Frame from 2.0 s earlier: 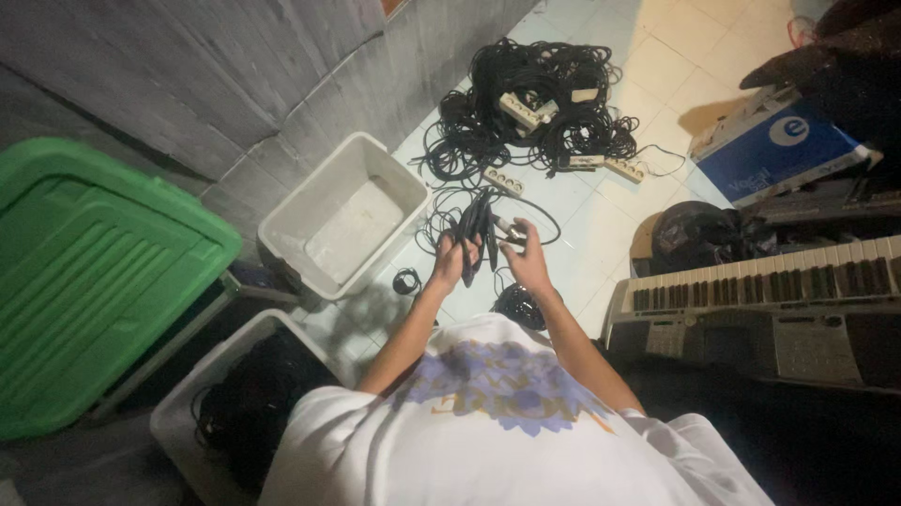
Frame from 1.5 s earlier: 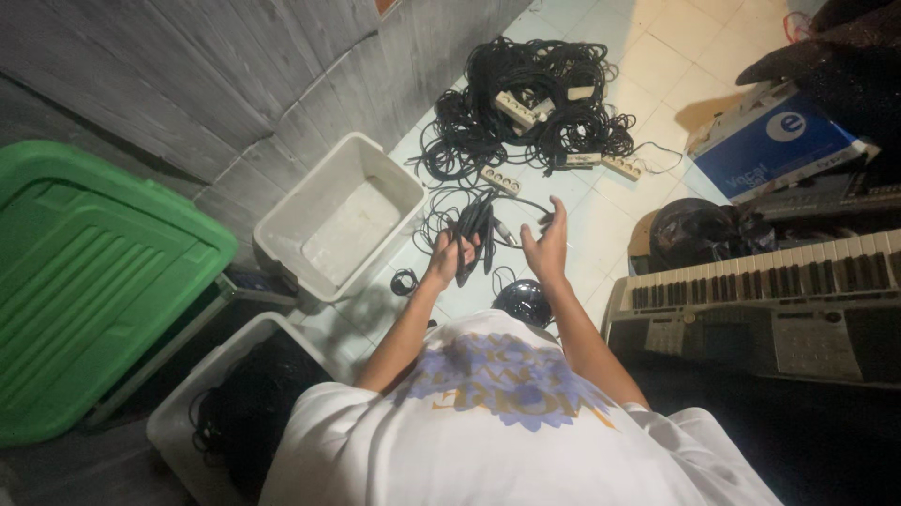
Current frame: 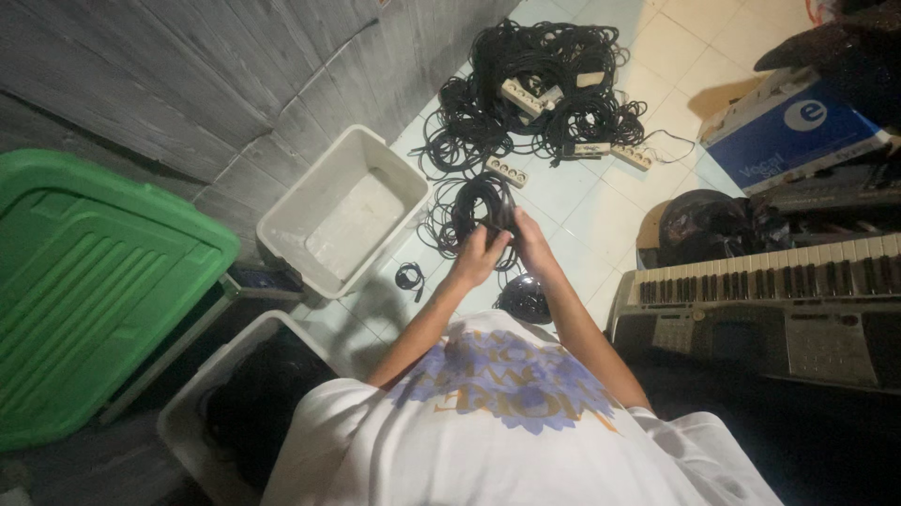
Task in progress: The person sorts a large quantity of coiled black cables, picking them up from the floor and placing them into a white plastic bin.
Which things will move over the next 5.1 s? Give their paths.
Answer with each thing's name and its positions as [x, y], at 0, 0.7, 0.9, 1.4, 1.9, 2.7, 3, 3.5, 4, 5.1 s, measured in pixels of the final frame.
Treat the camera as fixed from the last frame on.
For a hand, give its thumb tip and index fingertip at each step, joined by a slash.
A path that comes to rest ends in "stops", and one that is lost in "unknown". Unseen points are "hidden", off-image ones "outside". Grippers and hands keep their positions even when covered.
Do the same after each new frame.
coiled black cable: [486, 218] [497, 241] [494, 243] [484, 249] [483, 247] [468, 252] [467, 255] [428, 306] [355, 392] [218, 425]
left hand: [507, 236]/[494, 242] [495, 244]/[494, 237] [490, 239]/[483, 238] [445, 219]/[445, 215] [468, 240]/[467, 240] [454, 234]/[455, 231] [449, 254]/[449, 241] [406, 314]/[396, 304] [334, 409]/[328, 400] [199, 450]/[192, 447]
right hand: [517, 212]/[499, 208] [501, 232]/[500, 231] [500, 236]/[499, 235] [514, 234]/[500, 236] [509, 240]/[504, 235] [478, 248]/[482, 223] [490, 230]/[487, 231] [433, 284]/[431, 275] [347, 373]/[345, 367] [219, 407]/[214, 386]

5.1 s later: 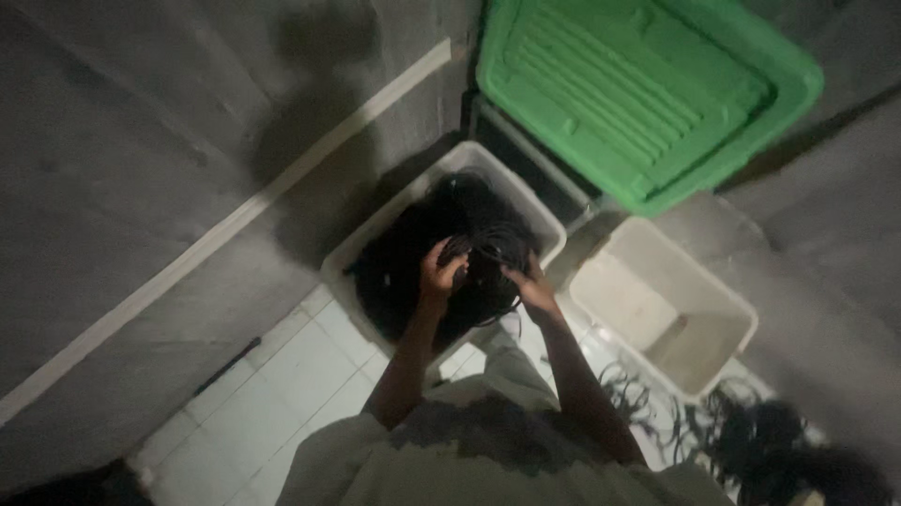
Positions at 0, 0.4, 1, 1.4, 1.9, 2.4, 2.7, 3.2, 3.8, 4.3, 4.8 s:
coiled black cable: [486, 268] [499, 206] [485, 194] [480, 211] [471, 220] [471, 226] [471, 226] hidden hidden hidden hidden
left hand: [463, 257]/[460, 243] [473, 200]/[464, 184] [459, 183]/[452, 176] [460, 196]/[453, 191] [469, 219]/[459, 205] [476, 238]/[461, 214] [477, 239]/[460, 215] [480, 249]/[465, 237] [484, 262]/[471, 249] [480, 257]/[467, 237] [483, 253]/[480, 239]
right hand: [507, 271]/[520, 251] [523, 204]/[519, 181] [513, 184]/[513, 167] [496, 197]/[503, 184] [476, 214]/[476, 211] [477, 244]/[486, 222] [479, 245]/[485, 222] [479, 253]/[497, 233] [483, 262]/[496, 242] [491, 267]/[487, 250] [505, 246]/[515, 225]

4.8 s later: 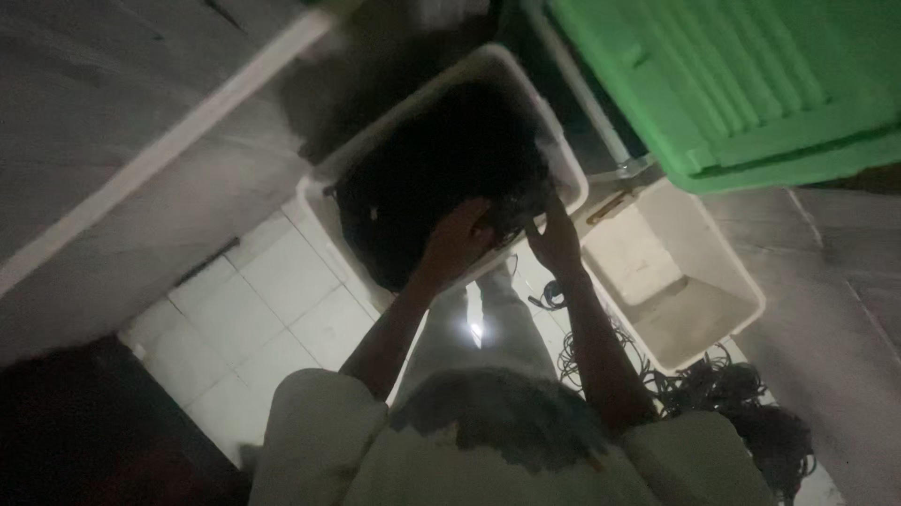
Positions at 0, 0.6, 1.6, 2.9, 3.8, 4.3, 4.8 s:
left hand: [486, 228]/[486, 203] [504, 378]/[509, 339] outside outside outside outside [561, 460]/[572, 463]
right hand: [521, 214]/[542, 182] [532, 380]/[565, 349] outside outside outside outside [557, 468]/[560, 474]

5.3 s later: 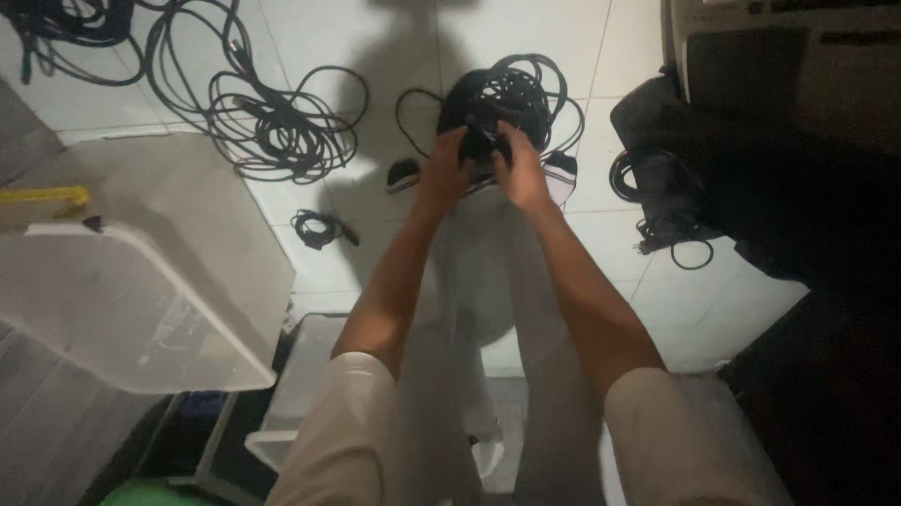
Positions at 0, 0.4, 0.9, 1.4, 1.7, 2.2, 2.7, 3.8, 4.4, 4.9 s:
loosely coiled black cable: [493, 115] [483, 124] [458, 142] [493, 161] [560, 134] [619, 119] [611, 143] [553, 141] [519, 135] [518, 112]
left hand: [468, 161]/[462, 126] [476, 153]/[464, 119] [474, 199]/[465, 190] [585, 374]/[575, 305] outside unknown
right hand: [498, 154]/[503, 122] [486, 171]/[483, 133] [479, 193]/[484, 182] [550, 290]/[551, 278] outside unknown

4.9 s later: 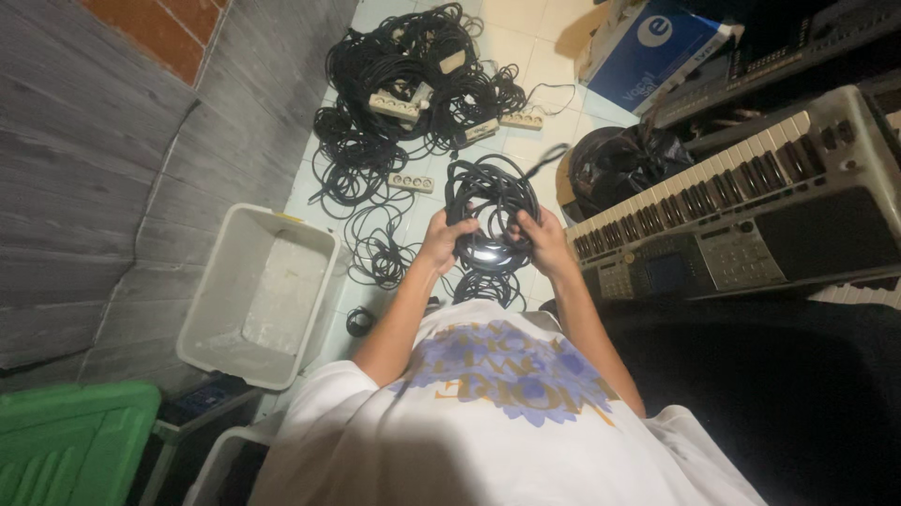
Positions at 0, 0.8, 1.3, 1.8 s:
loosely coiled black cable: [491, 215] [492, 224] [489, 229] [478, 232]
left hand: [476, 224]/[473, 210] [482, 235]/[477, 218] [477, 241]/[468, 216] [473, 243]/[474, 229]
right hand: [521, 214]/[515, 212] [502, 238]/[506, 222] [509, 243]/[506, 235] [494, 240]/[503, 219]

